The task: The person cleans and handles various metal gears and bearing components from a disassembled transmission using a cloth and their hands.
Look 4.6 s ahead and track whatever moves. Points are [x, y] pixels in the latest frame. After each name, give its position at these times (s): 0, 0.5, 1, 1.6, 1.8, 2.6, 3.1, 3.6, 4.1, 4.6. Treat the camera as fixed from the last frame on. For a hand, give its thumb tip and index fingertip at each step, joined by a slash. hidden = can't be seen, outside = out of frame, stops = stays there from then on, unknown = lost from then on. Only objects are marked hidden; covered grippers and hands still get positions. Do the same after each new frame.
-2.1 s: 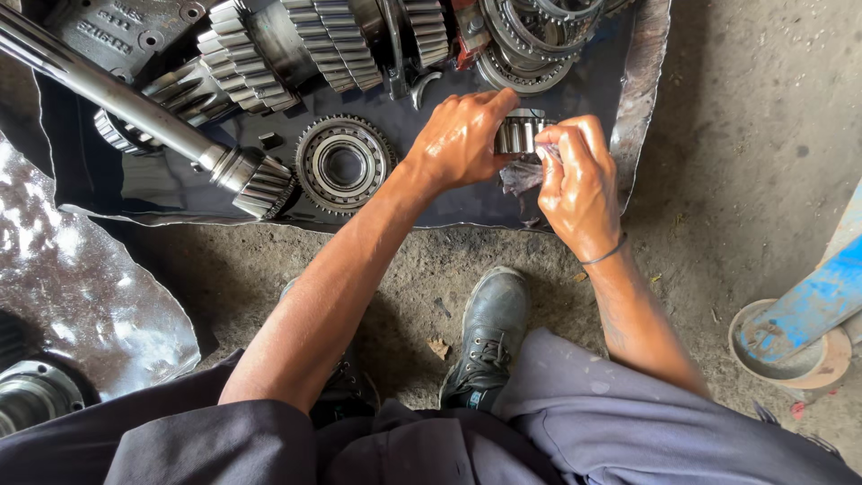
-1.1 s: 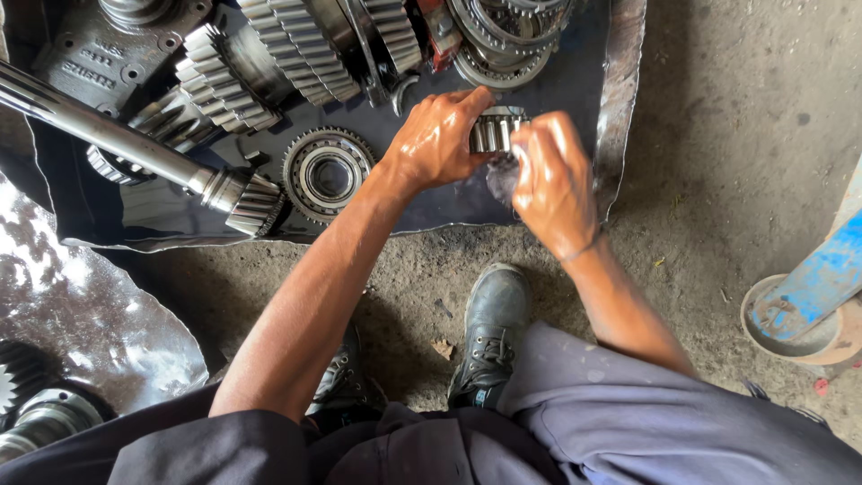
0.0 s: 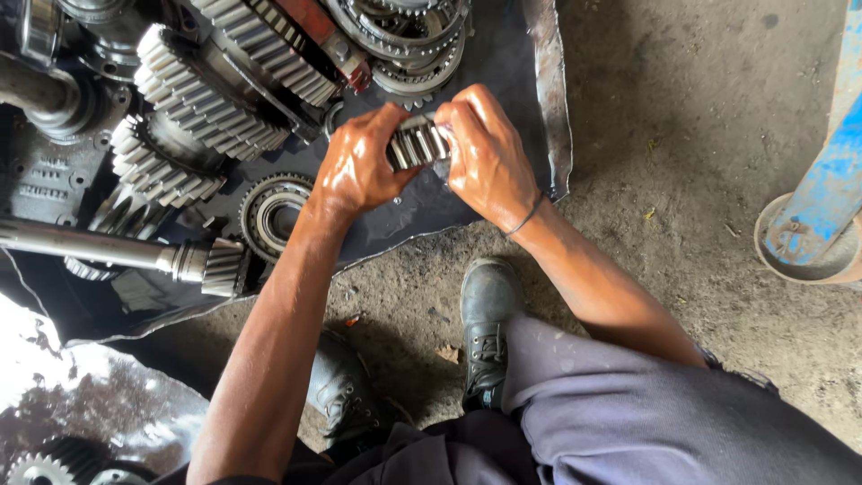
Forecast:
small grey cloth rag: [444, 159] [437, 158] [443, 175] [437, 166] [436, 178] [455, 169] [450, 178] [447, 190] stops
right hand: [449, 139]/[447, 124] [443, 132]/[439, 121] [450, 143]/[442, 133] [450, 127]/[440, 121] [447, 142]/[436, 132] [469, 149]/[464, 138] [461, 152]/[454, 143] [461, 152]/[455, 145] [461, 169]/[455, 158] [453, 182]/[451, 169]

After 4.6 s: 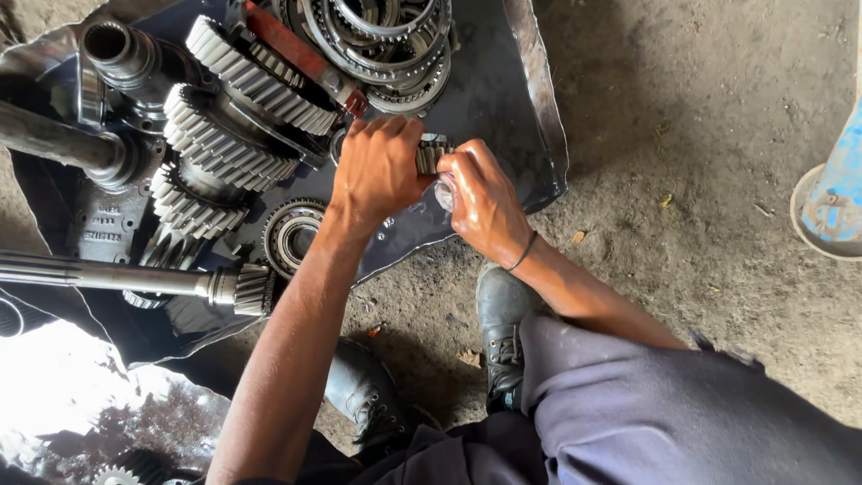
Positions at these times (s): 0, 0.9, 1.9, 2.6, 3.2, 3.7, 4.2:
small grey cloth rag: [444, 193] [468, 181] [448, 184] [447, 193] [441, 191] [437, 189] [435, 182]
left hand: [434, 170]/[416, 132] [430, 161]/[406, 129] [425, 165]/[403, 129] [423, 166]/[403, 129] [426, 160]/[399, 128] [419, 168]/[399, 131] [416, 170]/[405, 137]
right hand: [450, 182]/[445, 170] [479, 156]/[476, 149] [448, 162]/[447, 149] [457, 155]/[451, 150] [441, 168]/[438, 152] [443, 155]/[436, 145] [437, 152]/[428, 136]

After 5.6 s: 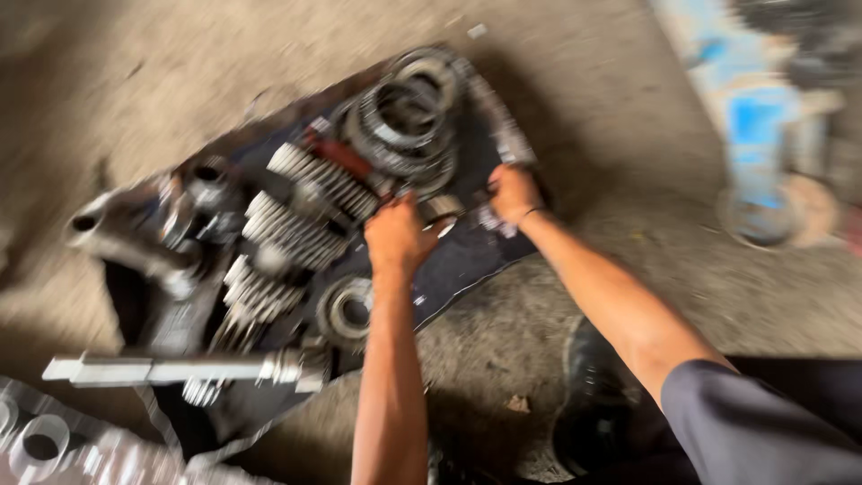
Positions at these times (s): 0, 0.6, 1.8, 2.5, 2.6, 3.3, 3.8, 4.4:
small steel gear: [436, 210] [428, 215] [428, 224] [422, 222] [420, 222] [419, 222] [429, 221] [423, 219]
small grey cloth rag: [496, 216] [452, 222] [445, 219] [443, 232] [443, 241] [443, 249] [464, 256] [448, 238]
left hand: [447, 222]/[414, 191] [441, 230]/[416, 200] stops
right hand: [489, 197]/[489, 184] [452, 205]/[450, 198] [448, 212]/[443, 208] [444, 213]/[439, 207] [439, 212]/[437, 206] [441, 220]/[438, 214] [467, 233]/[460, 229] [445, 207]/[444, 203]

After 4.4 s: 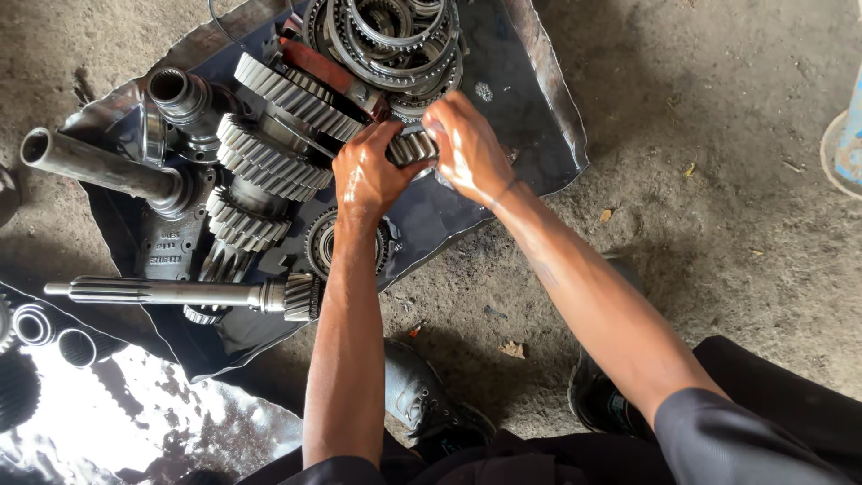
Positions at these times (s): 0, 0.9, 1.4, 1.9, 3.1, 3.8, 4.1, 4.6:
small grey cloth rag: [442, 168] [439, 177] [445, 172] [459, 178] [445, 148] [457, 200] [452, 193] [442, 181]
left hand: [433, 163]/[399, 126] [431, 166]/[398, 129] [433, 167]/[400, 124] [444, 167]/[411, 125] [429, 165]/[404, 125] [421, 169]/[399, 134] [418, 169]/[387, 141] [427, 169]/[404, 125]
right hand: [437, 130]/[433, 125] [439, 142]/[435, 142] [441, 146]/[441, 144] [464, 150]/[461, 143] [446, 133]/[446, 125] [444, 189]/[439, 183] [455, 178]/[444, 171] [443, 178]/[433, 168]

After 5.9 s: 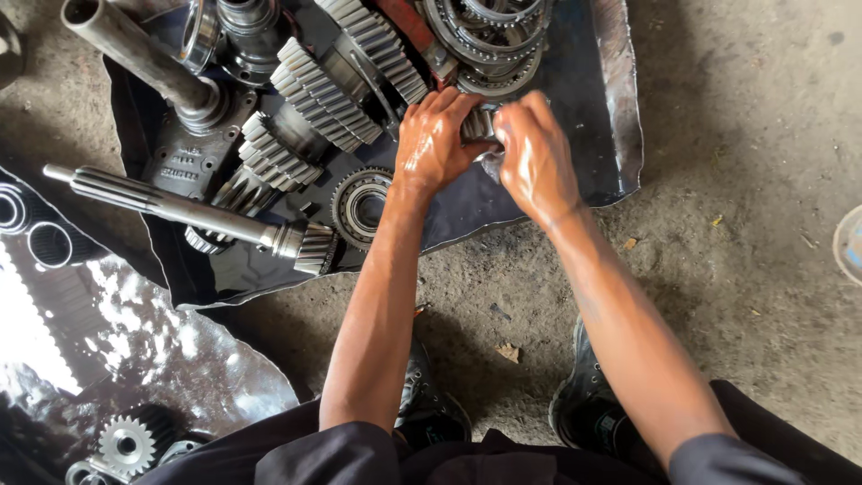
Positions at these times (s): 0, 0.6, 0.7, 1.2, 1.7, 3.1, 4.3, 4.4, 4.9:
small steel gear: [478, 124] [483, 124] [487, 125] [507, 125] [495, 127] [504, 129] stops
small grey cloth rag: [493, 162] [501, 165] [508, 163] [540, 182] [522, 166] [534, 161] [533, 174] [532, 173] [539, 167]
left hand: [492, 150]/[482, 97] [496, 147]/[486, 98] [496, 146]/[488, 99] [508, 144]/[493, 97] [508, 148]/[496, 101] [513, 152]/[503, 104] [510, 156]/[507, 110] stops
right hand: [508, 127]/[506, 124] [514, 128]/[510, 123] [509, 102]/[507, 98] [554, 149]/[552, 144] [534, 131]/[534, 124] [551, 109]/[552, 101] [544, 118]/[543, 112] [544, 125]/[542, 121] [554, 113]/[555, 108]

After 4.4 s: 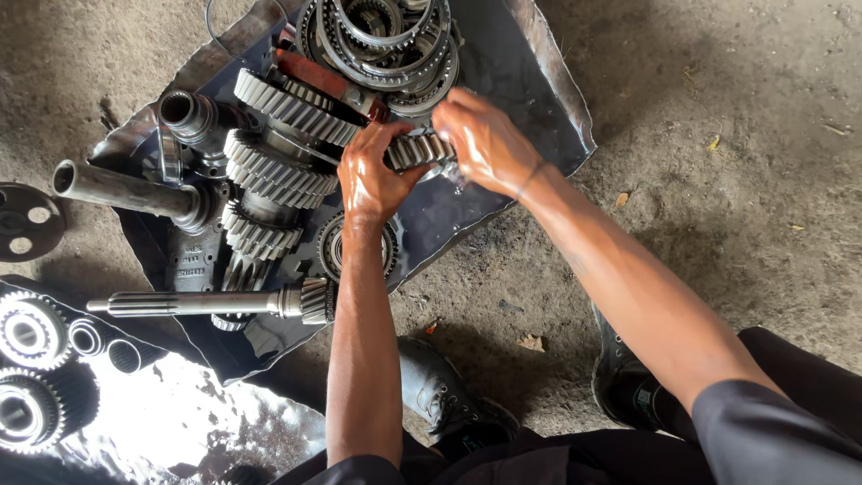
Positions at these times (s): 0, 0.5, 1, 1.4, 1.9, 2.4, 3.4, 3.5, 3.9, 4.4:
small grey cloth rag: [457, 174] [462, 165] [457, 165] [452, 169] [450, 165] [446, 168] [455, 168] [453, 175] [448, 176] [484, 171]
right hand: [447, 128]/[443, 125] [452, 112]/[449, 108] [455, 141]/[450, 129] [448, 140]/[447, 130] [445, 139]/[442, 131] [449, 136]/[441, 129] [448, 135]/[447, 126] [455, 155]/[453, 145] [447, 154]/[448, 141] [483, 132]/[482, 129]

